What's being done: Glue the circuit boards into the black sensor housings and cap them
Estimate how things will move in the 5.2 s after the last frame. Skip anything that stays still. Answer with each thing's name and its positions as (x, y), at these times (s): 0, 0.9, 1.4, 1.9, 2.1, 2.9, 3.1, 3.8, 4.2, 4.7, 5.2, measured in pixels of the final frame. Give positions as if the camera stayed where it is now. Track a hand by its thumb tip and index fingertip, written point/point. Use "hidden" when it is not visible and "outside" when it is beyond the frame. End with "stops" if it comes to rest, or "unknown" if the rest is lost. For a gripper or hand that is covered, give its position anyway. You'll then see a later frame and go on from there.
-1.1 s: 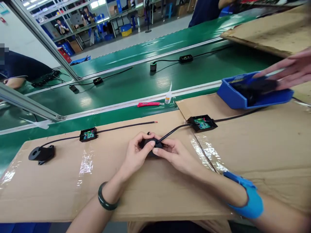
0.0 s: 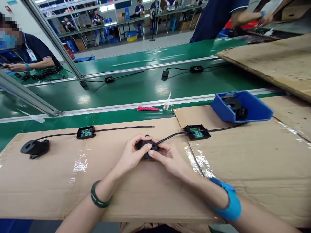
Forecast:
right hand: (148, 152)/(144, 148) (149, 154)/(145, 138) (150, 147)/(144, 141) (150, 148)/(144, 146) (148, 149)/(143, 145) (149, 147)/(143, 140) (149, 149)/(143, 139) (151, 154)/(145, 140) (149, 147)/(143, 145) stops

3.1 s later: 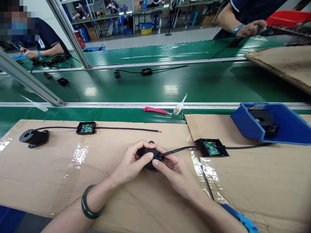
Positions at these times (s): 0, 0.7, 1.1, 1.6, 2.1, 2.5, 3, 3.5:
black sensor housing with cable and circuit box: (150, 157) (154, 150) (156, 156) (154, 156) (160, 156) (161, 156) (158, 154) (156, 165)
left hand: (154, 153)/(156, 149) (157, 159)/(155, 155) (157, 151)/(157, 147) (159, 151)/(158, 148) (160, 152)/(158, 150) (157, 150)/(157, 148) (158, 154)/(157, 154) (158, 157)/(157, 155)

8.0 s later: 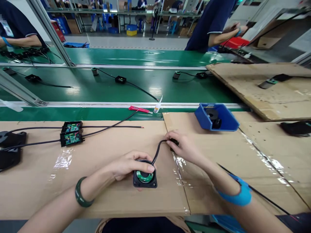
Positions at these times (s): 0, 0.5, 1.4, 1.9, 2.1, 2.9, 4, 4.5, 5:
black sensor housing with cable and circuit box: (145, 175) (141, 147) (145, 150) (146, 151) (146, 151) (147, 153) (146, 153) (150, 157) (149, 157)
white glue bottle with long nozzle: (158, 107) (166, 103) (190, 157) (184, 158) (181, 159) (172, 165) (194, 155) (175, 161) (171, 160)
left hand: (156, 167)/(155, 167) (150, 141)/(147, 143) (154, 152)/(150, 149) (154, 153)/(149, 151) (154, 153)/(150, 150) (154, 154)/(151, 151) (152, 146)/(150, 150) (159, 176)/(152, 155) (158, 175)/(151, 155)
right hand: (168, 137)/(165, 137) (162, 104)/(161, 102) (194, 154)/(187, 150) (183, 158)/(182, 153) unknown

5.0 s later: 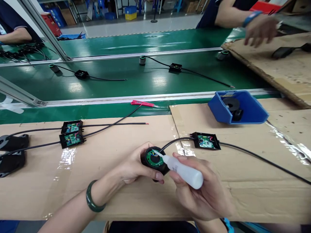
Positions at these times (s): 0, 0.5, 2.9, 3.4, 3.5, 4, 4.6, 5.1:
black sensor housing with cable and circuit box: (155, 161) (154, 159) hidden (153, 154) (152, 151) (151, 145) stops
white glue bottle with long nozzle: (183, 170) (222, 152) (165, 97) stops
round black cap: hidden hidden (196, 162) (146, 141) (147, 142) (148, 144) (148, 144) (147, 146)
left hand: (166, 184)/(157, 158) (167, 179)/(158, 151) unknown
right hand: (173, 167)/(178, 158) (212, 151)/(220, 141) (207, 181)/(186, 132) (171, 143)/(165, 135) (168, 141)/(164, 140) (169, 141)/(167, 143) (171, 141)/(167, 143) (173, 141)/(168, 142)

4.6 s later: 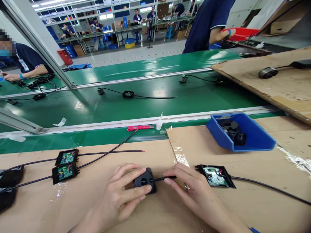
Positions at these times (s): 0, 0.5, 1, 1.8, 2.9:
black sensor housing with cable and circuit box: (145, 181) (145, 180) (150, 182) (153, 195) (152, 202)
round black cap: (142, 181) (143, 182) (146, 183) (150, 191) (150, 196)
left hand: (139, 192)/(152, 189) (144, 201)/(152, 190) (150, 194)/(158, 193) (153, 187)/(153, 169) (156, 196)/(159, 174)
right hand: (168, 178)/(164, 180) (170, 178)/(165, 180) (155, 191)/(147, 171) (153, 195)/(143, 175) (153, 204)/(140, 182)

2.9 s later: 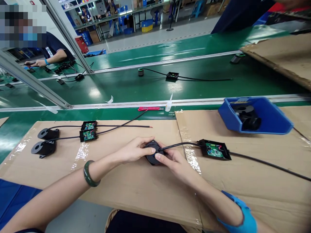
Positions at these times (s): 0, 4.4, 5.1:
round black cap: (153, 153) (149, 147) (149, 150)
left hand: (157, 152)/(162, 141) (154, 138)/(149, 135) (156, 149)/(152, 146)
right hand: (154, 153)/(146, 145) (146, 153)/(144, 146) (152, 154)/(146, 143)

